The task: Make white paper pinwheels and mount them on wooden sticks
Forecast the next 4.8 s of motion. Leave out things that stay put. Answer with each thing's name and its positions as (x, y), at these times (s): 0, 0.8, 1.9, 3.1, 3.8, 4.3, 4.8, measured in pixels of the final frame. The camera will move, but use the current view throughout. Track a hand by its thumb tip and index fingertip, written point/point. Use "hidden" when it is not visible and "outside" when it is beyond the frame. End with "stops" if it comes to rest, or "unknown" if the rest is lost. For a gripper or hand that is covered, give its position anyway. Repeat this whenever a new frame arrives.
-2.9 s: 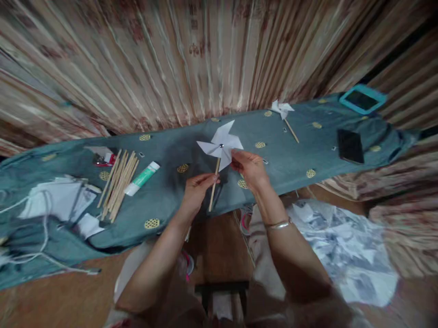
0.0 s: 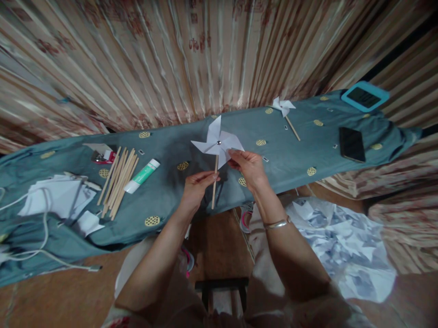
white paper pinwheel on wooden stick: (219, 148) (218, 147) (223, 150) (220, 149) (218, 148) (225, 152) (229, 153)
right hand: (227, 150)/(229, 156) (227, 149)/(226, 157) (235, 146)/(236, 150) (228, 151)/(229, 155) (229, 151)/(228, 160) (251, 140)/(248, 147) (241, 144)/(241, 149)

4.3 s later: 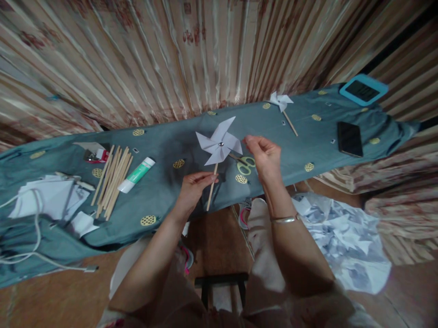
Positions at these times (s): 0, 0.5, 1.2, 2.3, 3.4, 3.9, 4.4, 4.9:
white paper pinwheel on wooden stick: (220, 149) (225, 150) (219, 148) (214, 146) (218, 147) (213, 144) (209, 143) (208, 143)
right hand: (246, 136)/(244, 143) (237, 140)/(237, 146) (229, 144)/(231, 151) (221, 148)/(224, 157) (236, 138)/(237, 146) (229, 144)/(231, 150) (220, 148)/(224, 153) (214, 151)/(219, 156)

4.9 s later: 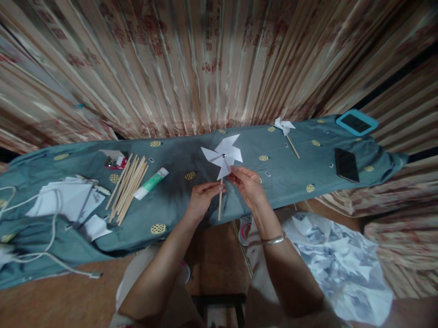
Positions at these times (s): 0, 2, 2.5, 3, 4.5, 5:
white paper pinwheel on wooden stick: (223, 160) (276, 125) (283, 126) (289, 127) stops
left hand: (225, 185)/(224, 185) (229, 178)/(226, 172) (228, 179)/(226, 176) (229, 178)/(226, 177) (99, 256)/(113, 257) (88, 207)/(83, 203)
right hand: (230, 169)/(232, 172) (277, 155)/(277, 158) unknown

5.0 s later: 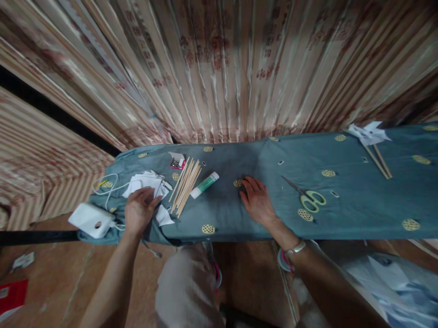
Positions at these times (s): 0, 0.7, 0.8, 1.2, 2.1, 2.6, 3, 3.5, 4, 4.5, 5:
white paper square: (144, 184) (145, 186) (146, 186) (145, 185) (142, 186) (139, 183) (232, 180) (255, 203) (257, 208) (254, 209) (251, 206)
left hand: (159, 195)/(155, 191) (148, 197)/(151, 197) (149, 197)/(151, 197) (148, 198)/(148, 197) (148, 194)/(145, 196) (135, 193)/(131, 191) (224, 201)/(226, 200) (250, 218)/(254, 217) (257, 227)/(258, 223) (249, 225)/(250, 210) (254, 236)/(265, 221)
right hand: (241, 192)/(241, 182) (241, 191)/(241, 182) (242, 191)/(241, 182) (242, 192)/(241, 182) (242, 191)/(241, 181) (242, 191)/(241, 181) (257, 184)/(256, 172) (276, 214)/(263, 198) (269, 213)/(265, 213) (257, 203)/(255, 206) (256, 202)/(254, 205)

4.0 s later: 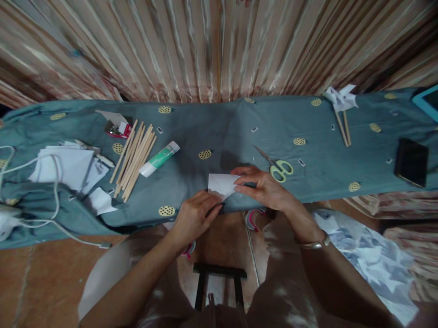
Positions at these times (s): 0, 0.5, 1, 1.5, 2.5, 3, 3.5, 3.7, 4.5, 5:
left hand: (220, 205)/(223, 201) (213, 204)/(214, 187) (218, 214)/(230, 197) (216, 214)/(225, 193) (214, 212)/(225, 191) (215, 211)/(224, 193) (208, 220)/(218, 200) (204, 225)/(215, 204) (203, 213)/(201, 191) (221, 188)/(218, 178)
right hand: (235, 189)/(231, 189) (223, 179)/(221, 182) (222, 178)/(220, 181) (221, 178)/(219, 181) (220, 179)/(217, 173) (226, 180)/(231, 162) (241, 176)/(242, 160) (242, 175)/(240, 162) (231, 180)/(225, 180) (237, 187)/(231, 190)

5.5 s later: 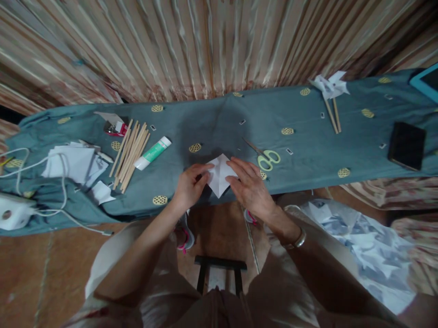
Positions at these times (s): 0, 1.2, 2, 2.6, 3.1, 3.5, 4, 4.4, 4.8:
white paper square: (220, 175) (225, 168) (225, 167) (226, 166) (221, 169) (220, 169) (215, 156) (203, 142) (196, 133)
left hand: (209, 173)/(213, 165) (218, 179)/(221, 164) (228, 194)/(226, 170) (225, 196)/(223, 172) (201, 197)/(199, 177) (201, 172)/(201, 161) (203, 157)/(210, 168) (199, 149)/(198, 153) (187, 142)/(191, 147)
right hand: (231, 182)/(224, 184) (235, 170)/(235, 173) (235, 169)/(235, 173) (231, 172)/(233, 172) (244, 171)/(239, 171) (237, 175)/(234, 172) (238, 161)/(232, 160) (263, 149)/(259, 136) (264, 164)/(261, 156)

